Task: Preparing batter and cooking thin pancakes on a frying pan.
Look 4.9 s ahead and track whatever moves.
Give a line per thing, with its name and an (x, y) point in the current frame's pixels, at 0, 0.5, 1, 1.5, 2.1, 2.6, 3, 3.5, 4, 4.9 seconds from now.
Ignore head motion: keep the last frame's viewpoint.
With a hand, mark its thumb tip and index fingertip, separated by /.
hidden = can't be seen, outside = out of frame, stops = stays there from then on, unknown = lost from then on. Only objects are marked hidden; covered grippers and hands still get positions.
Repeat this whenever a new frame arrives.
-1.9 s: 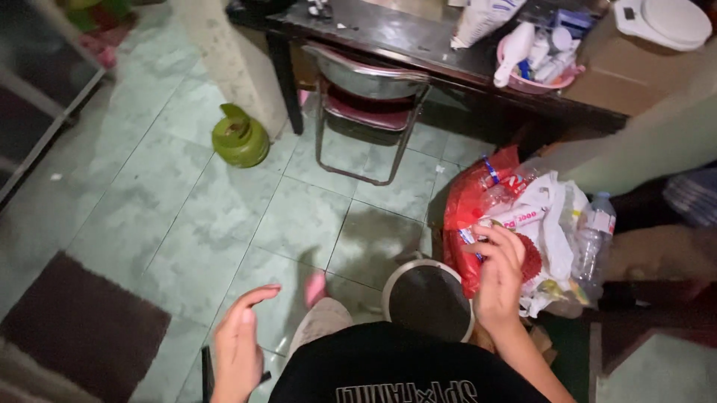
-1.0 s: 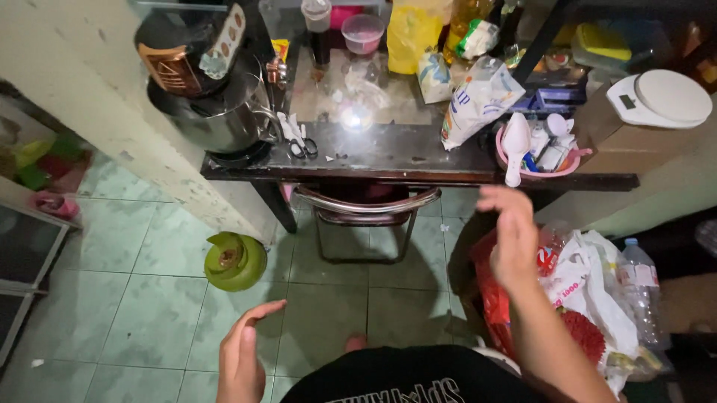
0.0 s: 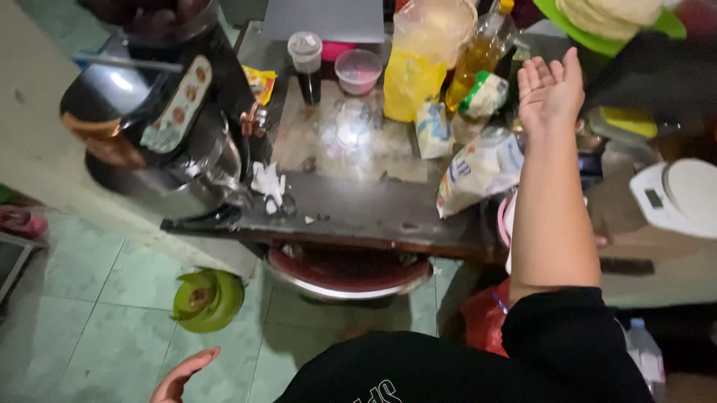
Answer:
green plate with stack of pancakes: (607, 16) (610, 55) (532, 43) (307, 118) outside outside outside hidden hidden hidden
left hand: outside/(206, 374) outside/(206, 378) outside outside unknown
right hand: (577, 51)/(553, 59) (595, 66)/(581, 60) (574, 74)/(559, 62) (423, 165)/(405, 160) outside outside outside outside outside unknown

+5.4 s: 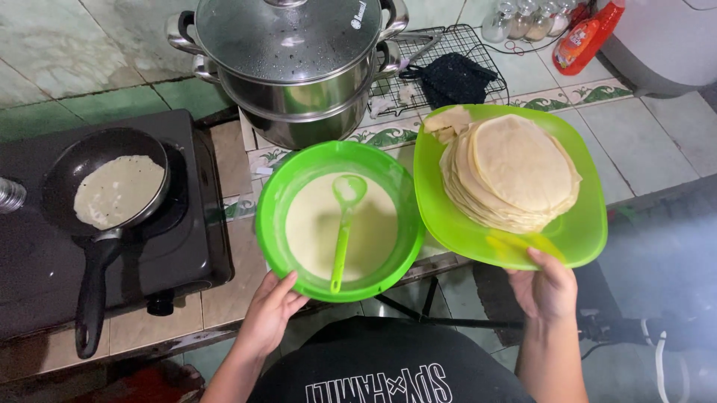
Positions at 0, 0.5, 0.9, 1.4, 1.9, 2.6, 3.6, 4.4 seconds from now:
green plate with stack of pancakes: (510, 185) (466, 149) (439, 141) (432, 153) (434, 165) stops
green batter bowl: (339, 222) (330, 229) (327, 232) (328, 233) (328, 233) stops
ring light on black stand: (611, 329) (611, 329) (611, 329) (611, 329) (611, 329) (611, 329) (596, 356) (617, 355)
left hand: (290, 274)/(299, 262) (273, 282)/(285, 271) (270, 285)/(282, 276) (270, 285)/(282, 277) (272, 284)/(283, 275) (249, 284)/(260, 283) (240, 284)/(252, 281) (239, 281)/(250, 277)
right hand: (534, 250)/(524, 219) (485, 194)/(481, 165) (461, 178)/(452, 160) (450, 189)/(441, 172) (451, 199)/(441, 187) (496, 329)/(523, 344) (532, 333)/(531, 337) (551, 333)/(552, 349)

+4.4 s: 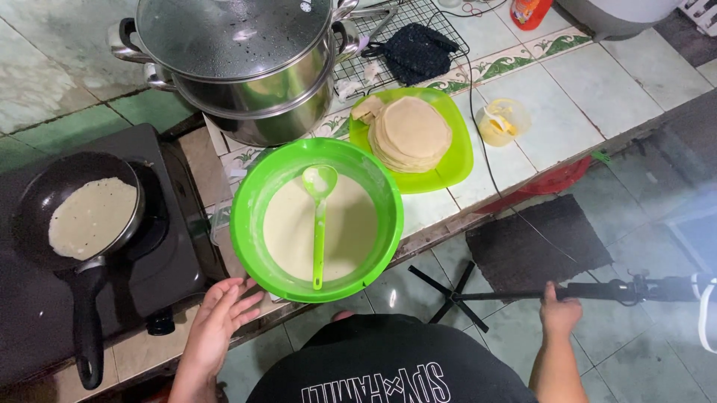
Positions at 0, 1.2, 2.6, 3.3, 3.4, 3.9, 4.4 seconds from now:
green plastic ladle: (319, 221) (319, 221) (319, 199) (301, 245) (302, 251) (301, 198) (342, 217)
ring light on black stand: (611, 291) (506, 275) stops
left hand: (231, 288)/(242, 282) (227, 278)/(216, 268) (78, 327)/(59, 341) (90, 305)/(108, 302) (95, 305)/(111, 303) (103, 302)/(116, 302) (100, 301)/(116, 302)
right hand: (547, 282)/(550, 296) (567, 265)/(570, 272) (325, 231)/(347, 228) (348, 269)/(326, 249) (350, 274)/(324, 252) (331, 219)/(318, 207) (370, 238)/(374, 240)

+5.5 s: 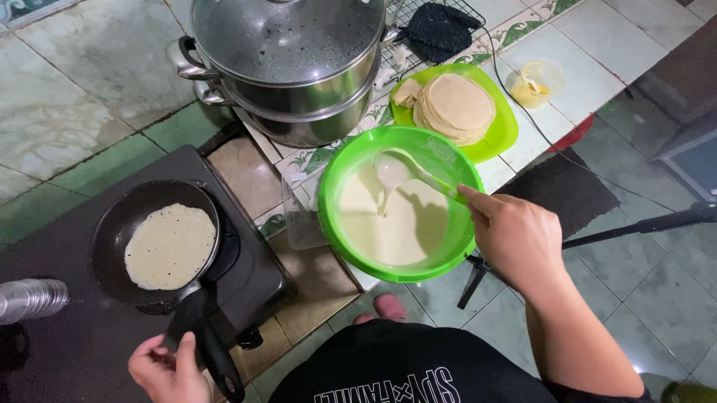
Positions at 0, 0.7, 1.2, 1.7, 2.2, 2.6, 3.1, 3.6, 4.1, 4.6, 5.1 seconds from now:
green plastic ladle: (428, 179) (386, 186) (416, 233) (397, 181) (442, 190) (412, 228) (421, 176) (410, 220) (419, 194) (447, 204) (412, 210)
left hand: (189, 338)/(165, 345) (312, 187)/(297, 175) (309, 171)/(308, 167) (308, 184)/(312, 182) (306, 185)/(310, 183) (305, 186)/(310, 184) (305, 186)/(311, 183) (305, 187)/(311, 182) (305, 186)/(310, 180) (307, 185)/(312, 182) (314, 185)/(315, 183)
right hand: (472, 213)/(460, 192) (422, 207)/(408, 193) (472, 248)/(447, 238) (434, 195)/(416, 185) (486, 199)/(488, 204) (447, 235)/(441, 234) (445, 162)/(434, 168) (430, 196)/(421, 216) (446, 181)/(436, 196) (464, 187)/(456, 199) (435, 198)/(433, 212)

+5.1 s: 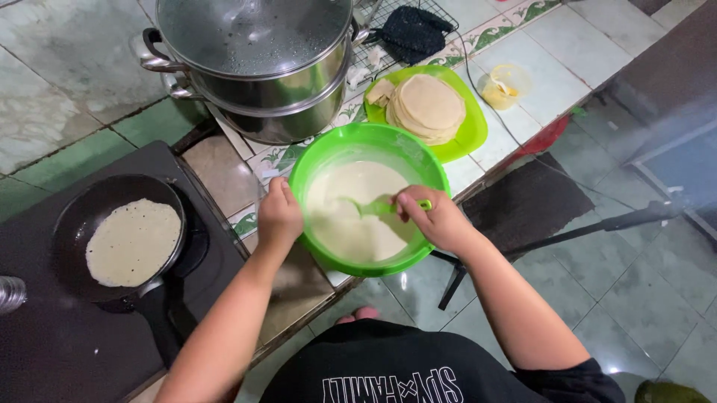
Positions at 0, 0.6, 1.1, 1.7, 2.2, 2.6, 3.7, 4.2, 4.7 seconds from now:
green plastic ladle: (381, 207) (409, 179) (446, 182) (405, 177) (403, 178) (376, 180) (408, 196) (376, 180) (345, 222)
left hand: (286, 183)/(288, 181) (295, 189)/(294, 186) (293, 193)/(292, 191) (291, 195)/(292, 191) (287, 194)/(292, 193) (288, 196)/(294, 197) (286, 190)/(288, 191) (288, 191)/(292, 193) (288, 188)/(293, 194)
right hand: (403, 195)/(402, 210) (428, 173)/(421, 179) (464, 187)/(456, 188) (422, 210)/(420, 200) (404, 210)/(404, 204) (357, 221)/(355, 214) (428, 251)/(427, 243) (364, 229)/(359, 221) (376, 279)/(370, 271)

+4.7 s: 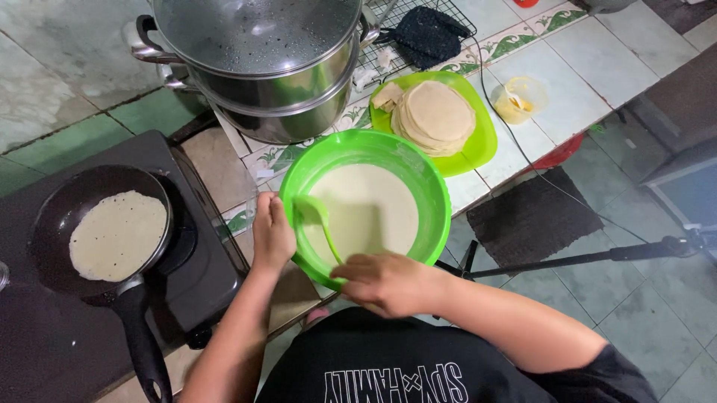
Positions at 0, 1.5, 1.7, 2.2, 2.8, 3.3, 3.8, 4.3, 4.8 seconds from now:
green plastic ladle: (329, 240) (333, 244) (365, 268) (384, 198) (411, 226) (381, 219) (390, 202) (403, 272) (398, 203)
right hand: (357, 302)/(351, 293) (362, 302)/(348, 292) (409, 315)/(387, 305) (434, 239)/(407, 226) (432, 283)/(428, 268) (416, 277)/(396, 255) (416, 250)/(405, 233) (422, 334)/(415, 309) (411, 255)/(399, 237)

